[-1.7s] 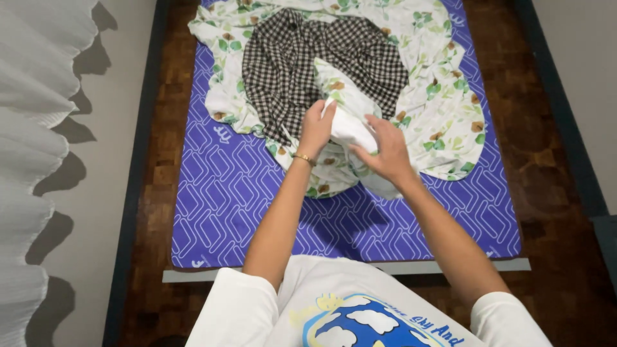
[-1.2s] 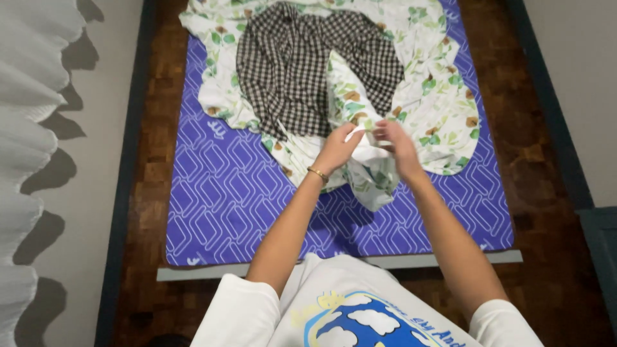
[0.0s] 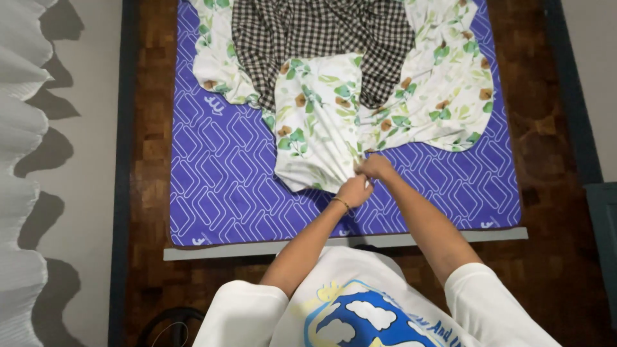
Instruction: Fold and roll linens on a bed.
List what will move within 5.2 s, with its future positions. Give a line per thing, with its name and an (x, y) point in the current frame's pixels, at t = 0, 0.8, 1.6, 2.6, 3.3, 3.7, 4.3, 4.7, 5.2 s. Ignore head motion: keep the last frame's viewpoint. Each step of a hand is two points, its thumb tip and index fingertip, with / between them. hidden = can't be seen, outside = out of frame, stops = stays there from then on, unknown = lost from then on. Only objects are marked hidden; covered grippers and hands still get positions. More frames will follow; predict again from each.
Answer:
pillow in a leaf-print pillowcase: (318, 122) (323, 139) (334, 138) (322, 144) (330, 160) (333, 156) (322, 175) (324, 173) (328, 175)
left hand: (369, 187)/(364, 187) (304, 197)/(301, 195) (292, 194)/(287, 197) (288, 173)/(287, 178) (334, 182)/(332, 179) (343, 192)/(338, 192) (285, 118)/(281, 123) (280, 95)/(281, 100) (290, 106)/(283, 97)
right hand: (356, 167)/(363, 168) (363, 189)/(365, 192) (347, 185)/(346, 182) (346, 180)/(357, 171) (328, 158)/(334, 158) (338, 162)/(345, 164) (334, 191)/(342, 187) (337, 200)/(345, 196) (333, 196)/(342, 194)

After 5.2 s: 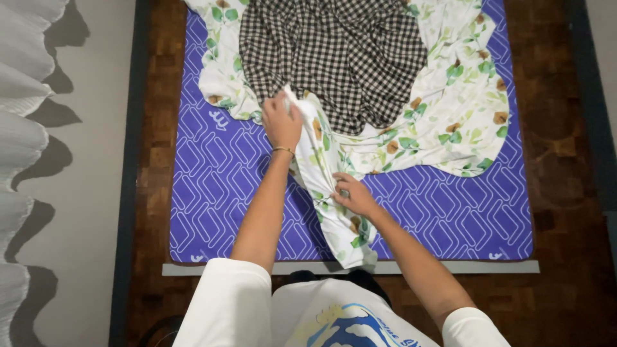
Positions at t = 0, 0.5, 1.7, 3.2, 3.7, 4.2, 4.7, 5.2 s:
pillow in a leaf-print pillowcase: (326, 178) (317, 191) (331, 181) (327, 173) (320, 175) (322, 178) (320, 169) (323, 160)
left hand: (291, 109)/(284, 100) (279, 134)/(275, 138) (346, 168)/(334, 175) (302, 164)/(293, 171) (295, 172)/(289, 179) (303, 172)/(293, 180) (289, 160)/(288, 158) (297, 170)/(298, 166)
right hand: (330, 199)/(339, 197) (322, 205)/(329, 203) (311, 191)/(333, 160) (351, 167)/(350, 165) (329, 176)/(335, 166) (323, 188)/(331, 182) (345, 166)/(347, 164) (349, 188)/(346, 169)

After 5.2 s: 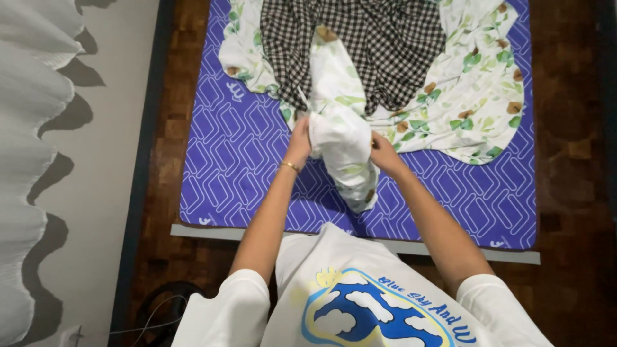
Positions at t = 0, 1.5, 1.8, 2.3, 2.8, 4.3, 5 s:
pillow in a leaf-print pillowcase: (341, 120) (345, 116) (352, 95) (357, 101) (367, 118) (384, 119) (377, 125)
left hand: (318, 127)/(319, 124) (330, 140)/(332, 143) (339, 121)/(340, 117) (341, 152)/(343, 155) (330, 148)/(331, 139) (365, 130)/(361, 127) (368, 105)/(367, 102)
right hand: (363, 150)/(362, 133) (357, 150)/(361, 138) (362, 126)/(364, 117) (389, 132)/(377, 132) (377, 147)/(377, 141) (376, 120)/(397, 108) (369, 133)/(385, 116)

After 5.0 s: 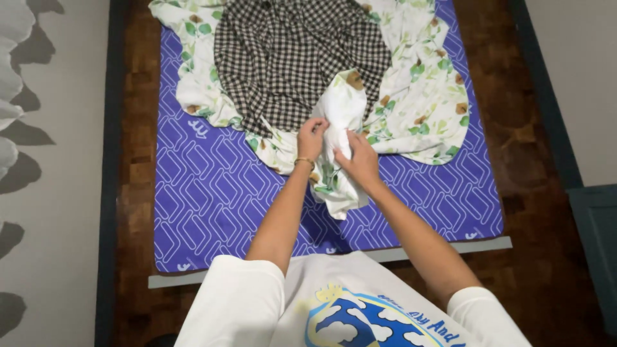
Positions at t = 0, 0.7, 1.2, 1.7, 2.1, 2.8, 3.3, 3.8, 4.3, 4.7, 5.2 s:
pillow in a leaf-print pillowcase: (339, 143) (339, 143) (342, 154) (330, 162) (335, 157) (338, 164) (336, 163) (337, 163) (336, 139) (326, 141) (330, 148)
left hand: (327, 124)/(326, 121) (324, 120)/(326, 123) (324, 140)/(324, 140) (313, 152)/(314, 147) (319, 149)/(319, 143) (319, 158)/(318, 158) (341, 164)/(327, 166) (337, 171)/(332, 170) (343, 187)/(325, 175) (322, 194)/(318, 192) (325, 204)/(324, 202)
right hand: (334, 152)/(346, 133) (336, 154)/(345, 133) (341, 159)/(358, 139) (347, 152)/(351, 146) (350, 149)/(353, 147) (357, 149)/(358, 147) (356, 153)/(357, 152) (347, 180)/(361, 150) (349, 153)/(358, 156) (352, 189)/(350, 181) (354, 200)/(350, 189)

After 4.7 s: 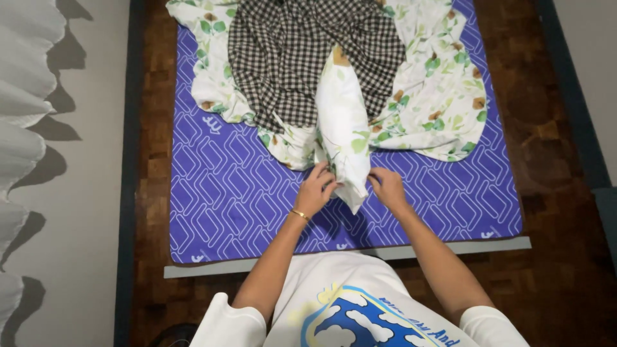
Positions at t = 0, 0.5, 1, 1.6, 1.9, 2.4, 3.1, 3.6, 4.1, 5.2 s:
pillow in a leaf-print pillowcase: (342, 130) (346, 137) (340, 131) (343, 140) (337, 130) (342, 128) (325, 128) (300, 133) (304, 104) (339, 104)
left hand: (337, 185)/(334, 182) (340, 195)/(339, 192) (342, 188)/(335, 177) (338, 204)/(333, 201) (336, 189)/(330, 173) (330, 186)/(329, 182) (334, 164)/(302, 150) (279, 150)/(261, 148) (263, 139)/(252, 128) (287, 165)/(286, 158)
right hand: (368, 180)/(366, 172) (370, 191)/(366, 180) (359, 189)/(365, 172) (366, 203)/(367, 195) (361, 188)/(364, 183) (359, 193)/(362, 179) (339, 195)/(332, 185) (349, 192)/(349, 188) (375, 150)/(372, 158) (347, 143)/(362, 132)

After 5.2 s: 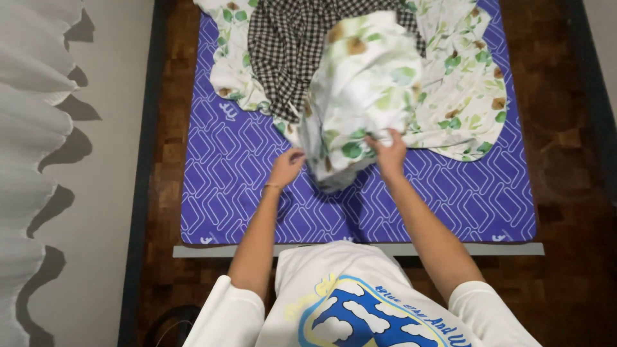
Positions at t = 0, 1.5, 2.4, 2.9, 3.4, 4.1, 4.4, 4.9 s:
pillow in a leaf-print pillowcase: (359, 101) (323, 109) (330, 125) (328, 124) (326, 128) (329, 123) (337, 118) (328, 118)
left hand: (303, 159)/(303, 153) (329, 119)/(321, 125) (331, 135)/(330, 141) (336, 133)/(334, 141) (333, 141)/(333, 141) (320, 129)/(313, 135) (341, 158)/(333, 138) (333, 144)/(328, 145)
right hand: (364, 140)/(380, 131) (353, 140)/(356, 130) (358, 140)/(361, 137) (356, 138)/(357, 129) (349, 139)/(348, 135) (340, 148)/(346, 138) (368, 123)/(363, 124) (346, 171)/(347, 140)

